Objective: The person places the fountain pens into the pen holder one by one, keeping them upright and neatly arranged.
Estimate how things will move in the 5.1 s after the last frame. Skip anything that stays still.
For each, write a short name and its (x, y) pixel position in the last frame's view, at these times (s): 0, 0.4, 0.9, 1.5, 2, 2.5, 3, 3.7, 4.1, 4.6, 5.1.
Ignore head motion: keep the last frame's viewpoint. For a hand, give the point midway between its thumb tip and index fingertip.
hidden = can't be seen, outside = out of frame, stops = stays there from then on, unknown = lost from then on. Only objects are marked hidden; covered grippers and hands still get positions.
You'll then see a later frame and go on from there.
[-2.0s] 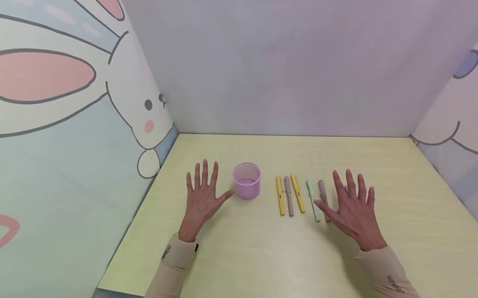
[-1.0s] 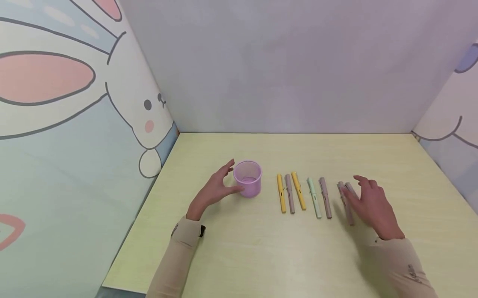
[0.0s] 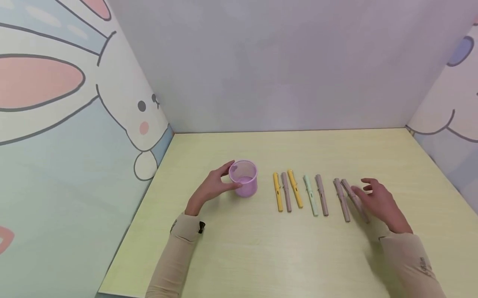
gray fountain pen: (356, 200) (356, 200) (355, 201) (353, 200) (352, 200) (353, 200) (355, 198) (348, 185) (343, 182) (334, 175) (318, 172)
right hand: (364, 185) (363, 186) (359, 187) (355, 189) (356, 190) (357, 189) (359, 185) (354, 171) (350, 169) (342, 164) (325, 161)

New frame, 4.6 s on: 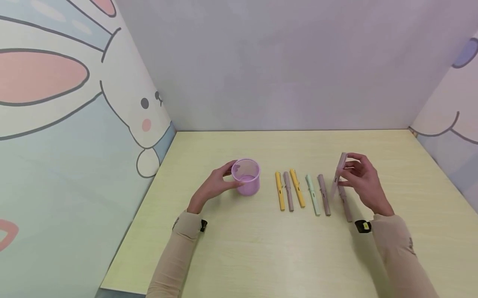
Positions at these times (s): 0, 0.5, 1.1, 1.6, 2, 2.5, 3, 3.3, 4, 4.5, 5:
gray fountain pen: (338, 175) (322, 172) (309, 169) (302, 167) (297, 166) (290, 164) (282, 163) (277, 162) (269, 159) (266, 157) (264, 157)
right hand: (345, 164) (329, 161) (315, 157) (309, 156) (302, 154) (294, 152) (287, 151) (282, 150) (275, 146) (272, 144) (270, 145)

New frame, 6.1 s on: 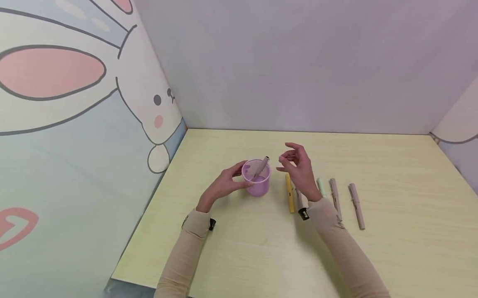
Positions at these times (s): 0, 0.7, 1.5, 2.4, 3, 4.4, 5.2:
right hand: (284, 151) (301, 153) (324, 157) (348, 164) (357, 169) (367, 178) (366, 183)

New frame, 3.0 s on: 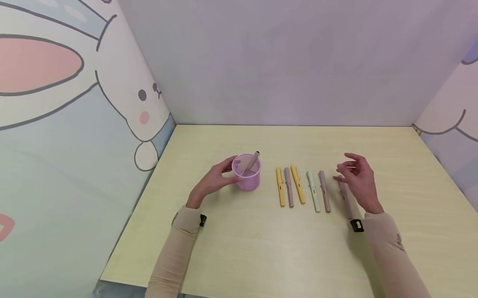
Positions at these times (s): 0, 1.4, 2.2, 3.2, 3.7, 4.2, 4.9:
right hand: (344, 161) (354, 170) (353, 174) (351, 179) (348, 180) (346, 184) (345, 185)

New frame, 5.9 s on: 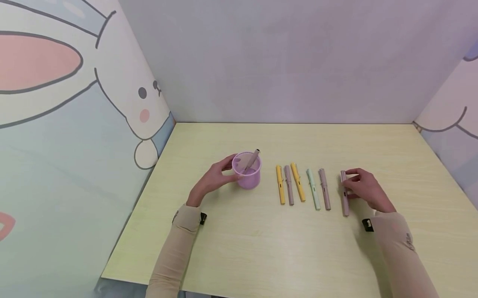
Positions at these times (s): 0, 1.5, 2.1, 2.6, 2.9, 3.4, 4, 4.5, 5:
gray fountain pen: (344, 193) (325, 185) (316, 181) (308, 178) (303, 176) (299, 173) (290, 169) (283, 166) (276, 161)
right hand: (347, 179) (330, 168) (321, 166) (312, 164) (307, 162) (302, 158) (295, 154) (287, 151) (280, 147)

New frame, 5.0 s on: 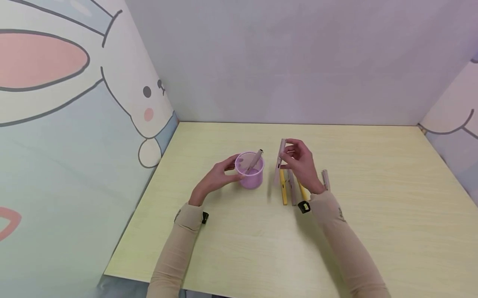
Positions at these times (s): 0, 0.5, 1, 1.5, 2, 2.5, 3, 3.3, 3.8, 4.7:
gray fountain pen: (279, 161) (272, 157) (270, 153) (270, 150) (265, 153) (251, 160) stops
right hand: (284, 148) (278, 143) (278, 139) (278, 138) (273, 143) (279, 144) (293, 144) (302, 146) (320, 149) (335, 162)

